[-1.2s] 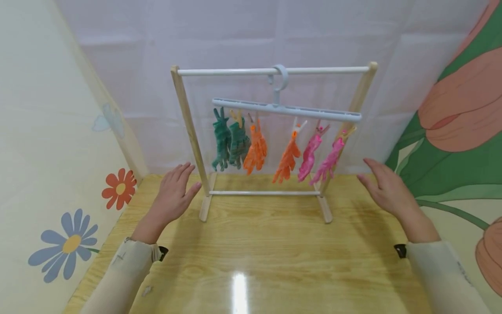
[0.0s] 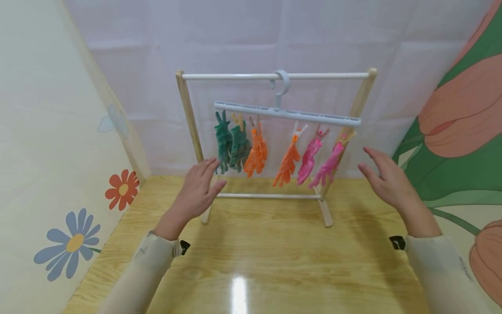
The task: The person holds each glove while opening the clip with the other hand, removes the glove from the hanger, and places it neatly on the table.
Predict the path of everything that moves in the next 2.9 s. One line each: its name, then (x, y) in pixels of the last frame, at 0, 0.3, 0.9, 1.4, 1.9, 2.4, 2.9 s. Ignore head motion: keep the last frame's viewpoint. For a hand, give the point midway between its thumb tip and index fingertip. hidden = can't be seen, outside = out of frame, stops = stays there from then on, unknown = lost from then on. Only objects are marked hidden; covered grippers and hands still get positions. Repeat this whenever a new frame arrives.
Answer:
left hand: (225, 171) (232, 170) (246, 169) (259, 169) (274, 168) (290, 168) (305, 167)
right hand: (370, 155) (368, 151) (367, 144) (365, 139) (362, 133) (358, 132) (353, 133)

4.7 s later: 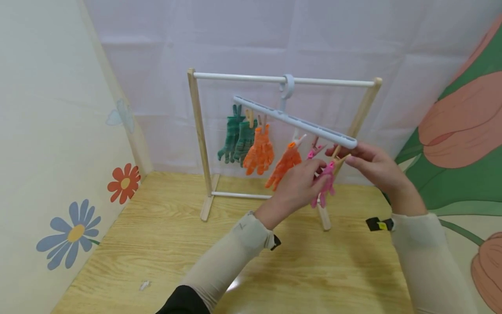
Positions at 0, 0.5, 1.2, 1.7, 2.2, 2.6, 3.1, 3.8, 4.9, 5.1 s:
pink glove: (326, 183) (331, 186) (328, 187) (327, 190) (323, 193) (322, 194) (318, 195) (307, 201) (247, 207) (240, 208)
left hand: (336, 173) (333, 173) (331, 173) (332, 176) (327, 180) (324, 182) (321, 182) (310, 189) (250, 196) (243, 196)

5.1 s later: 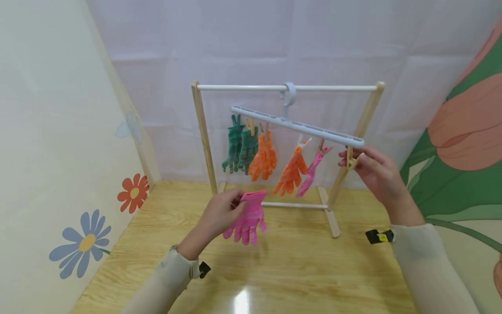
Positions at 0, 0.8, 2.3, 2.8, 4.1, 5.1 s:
pink glove: (249, 215) (224, 214) (194, 218) (187, 222) (178, 224) (175, 227)
left hand: (251, 204) (225, 204) (194, 207) (188, 207) (178, 210) (172, 215)

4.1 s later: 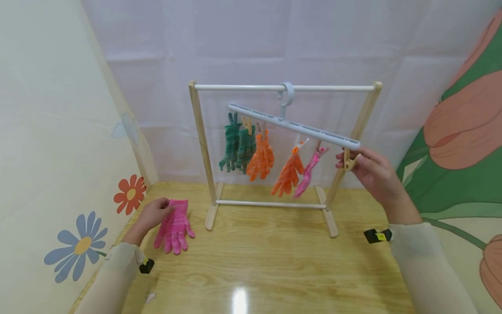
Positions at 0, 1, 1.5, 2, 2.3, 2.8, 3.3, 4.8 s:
left hand: (175, 209) (169, 214) (168, 214) (169, 215) (169, 215) (173, 212) (193, 204) (230, 199)

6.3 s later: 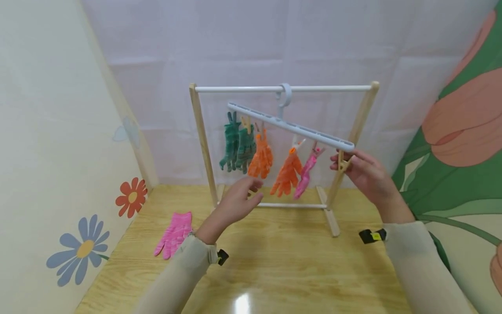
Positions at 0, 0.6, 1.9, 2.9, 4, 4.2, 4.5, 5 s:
left hand: (268, 190) (275, 188) (300, 179) (316, 176) (312, 171) stops
right hand: (349, 155) (349, 155) (351, 157) (350, 157) (351, 158) (352, 156) (349, 152) (337, 148)

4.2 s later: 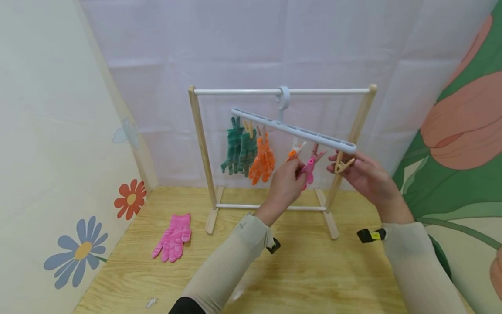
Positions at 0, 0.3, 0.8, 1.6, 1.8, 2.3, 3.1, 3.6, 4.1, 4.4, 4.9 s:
pink glove: (308, 174) (309, 175) (311, 178) (318, 178) (318, 178) (320, 178) (322, 185) (316, 188) (310, 191) (307, 194) (298, 198)
left hand: (312, 173) (312, 172) (313, 172) (317, 172) (318, 173) (318, 172) (319, 174) (313, 181) (309, 185) (305, 188) (297, 190)
right hand: (350, 156) (347, 153) (336, 148) (331, 150) stops

